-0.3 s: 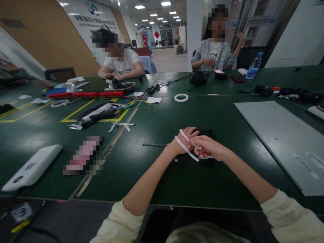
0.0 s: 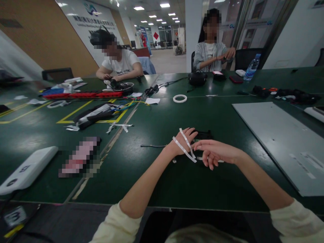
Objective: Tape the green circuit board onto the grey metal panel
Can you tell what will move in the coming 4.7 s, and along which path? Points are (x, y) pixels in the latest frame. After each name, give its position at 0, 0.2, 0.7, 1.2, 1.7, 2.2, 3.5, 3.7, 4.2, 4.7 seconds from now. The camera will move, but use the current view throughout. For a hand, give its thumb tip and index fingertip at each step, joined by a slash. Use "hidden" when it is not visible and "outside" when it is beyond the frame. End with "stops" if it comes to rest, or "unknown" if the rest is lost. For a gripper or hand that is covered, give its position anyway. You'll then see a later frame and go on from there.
green circuit board in black bracket: (201, 140) (201, 140) (201, 140) (201, 144) (203, 139) (200, 130) (204, 133) stops
grey metal panel: (285, 142) (285, 142) (286, 141) (282, 139) (261, 132) (232, 138) (202, 144) stops
white tape strip: (184, 150) (184, 149) (184, 149) (180, 147) (178, 145) (173, 141) (181, 144) (183, 144) stops
white tape strip: (187, 142) (187, 142) (187, 142) (184, 141) (182, 139) (178, 134) (185, 136) (187, 137) stops
white tape strip: (213, 160) (213, 160) (213, 160) (210, 158) (211, 154) (210, 144) (215, 145) (216, 147) stops
left hand: (197, 145)/(198, 133) (199, 143)/(198, 133) (199, 143)/(199, 132) (198, 154)/(199, 130) (197, 150)/(200, 124) (195, 142)/(195, 116) (200, 144)/(198, 123) (201, 145)/(200, 123) stops
right hand: (197, 147)/(193, 150) (207, 144)/(203, 146) (261, 130)/(270, 129) (255, 128)/(263, 127) (233, 129)/(238, 122) (218, 144)/(216, 130) (230, 134)/(231, 126) unknown

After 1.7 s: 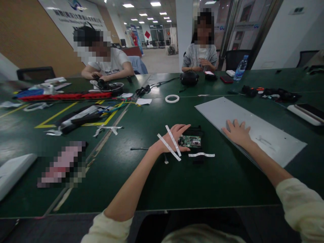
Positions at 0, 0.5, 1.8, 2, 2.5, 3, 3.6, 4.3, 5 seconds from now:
green circuit board in black bracket: (191, 140) (188, 131) (194, 134) (195, 135) (195, 136) (195, 136) (195, 137) (196, 136) (193, 138)
grey metal panel: (248, 131) (222, 138) (192, 145) stops
white tape strip: (169, 147) (164, 143) (173, 146) (175, 146) (177, 147) (177, 147) (177, 147) (181, 150) (163, 139)
white tape strip: (173, 140) (168, 135) (176, 138) (177, 138) (179, 139) (179, 139) (179, 140) (183, 140) (200, 138)
white tape strip: (201, 155) (201, 145) (206, 145) (207, 146) (207, 147) stops
left hand: (189, 151)/(191, 125) (187, 143)/(186, 117) (192, 145)/(189, 123) (193, 146)/(191, 124) (194, 146)/(192, 125) (194, 147)/(192, 125) (194, 148)/(191, 126) (199, 139)/(196, 125) (184, 131)/(189, 128)
right hand: (224, 128)/(228, 121) (210, 144)/(207, 130) (221, 133)/(222, 126) unknown

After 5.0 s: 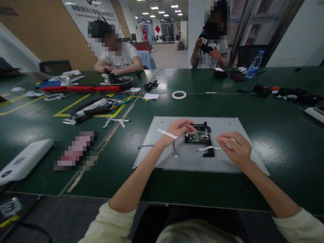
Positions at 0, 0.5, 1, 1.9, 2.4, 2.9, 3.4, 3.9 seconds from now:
white tape strip: (168, 134) (168, 132) (184, 126) (193, 125) stops
white tape strip: (205, 136) (207, 136) (212, 131) (209, 128) (209, 128) (209, 128) stops
left hand: (189, 128)/(195, 124) (196, 130)/(195, 136) (196, 122)/(196, 121) (200, 120)/(200, 120) (199, 121)/(200, 120) (198, 121)/(202, 123) (198, 121)/(201, 121) (203, 120)/(201, 119)
right hand: (220, 143)/(217, 141) (222, 144)/(217, 141) (221, 138)/(216, 136) (219, 136)/(215, 135) (220, 136)/(214, 135) (221, 136)/(214, 133) (219, 138)/(210, 131) (214, 139)/(212, 123)

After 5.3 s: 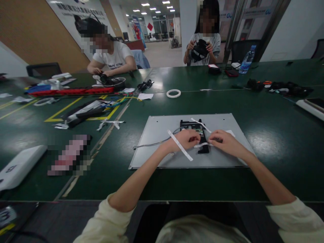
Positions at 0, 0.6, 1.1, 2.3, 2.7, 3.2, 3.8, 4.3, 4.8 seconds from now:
white tape strip: (180, 146) (182, 149) (182, 149) (189, 157) (190, 158) (187, 156) (175, 146) (178, 125) (174, 131)
white tape strip: (202, 144) (202, 144) (205, 141) (205, 143) (206, 144) (209, 146) stops
left hand: (197, 143)/(200, 143) (198, 143)/(202, 144) (202, 138)/(204, 137) (198, 144)/(199, 140) (199, 145)/(197, 140) (192, 143)/(194, 142) (187, 139)/(188, 140) (175, 121)/(175, 128) (175, 125)/(173, 128)
right hand: (211, 142)/(209, 143) (208, 143)/(208, 144) (209, 140)/(209, 143) (211, 143)/(210, 141) (215, 143)/(215, 141) (214, 143)/(209, 139) (197, 160)/(187, 160) (194, 139)/(187, 136) (187, 142)/(180, 139)

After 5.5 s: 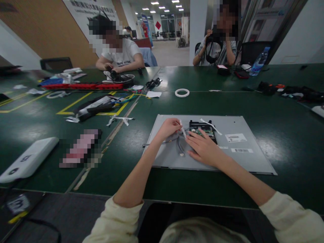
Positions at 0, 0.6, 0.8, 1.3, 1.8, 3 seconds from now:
grey metal panel: (204, 142) (204, 142) (204, 142) (204, 142) (204, 142) (228, 137)
white tape strip: (183, 130) (184, 131) (184, 131) (183, 131) (184, 130) (211, 125)
left hand: (183, 127)/(181, 127) (182, 130)/(181, 128) (183, 129)/(181, 126) (182, 125)/(184, 123) (186, 137)/(189, 125) (174, 115)/(175, 113)
right hand: (189, 153)/(185, 142) (187, 155)/(183, 145) (188, 155)/(183, 146) (188, 155)/(183, 146) (190, 155)/(183, 148) (262, 133)/(262, 126)

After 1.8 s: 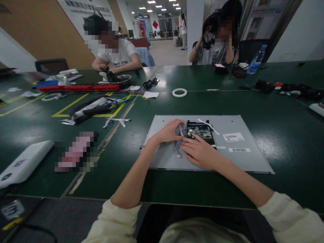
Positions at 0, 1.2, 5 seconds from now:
grey metal panel: (202, 142) (227, 137) (283, 120)
white tape strip: (181, 131) (209, 126) hidden
left hand: (183, 138)/(186, 126) (171, 116)/(172, 114) (185, 133)/(188, 128)
right hand: (187, 157)/(180, 149) (260, 132)/(260, 125) unknown

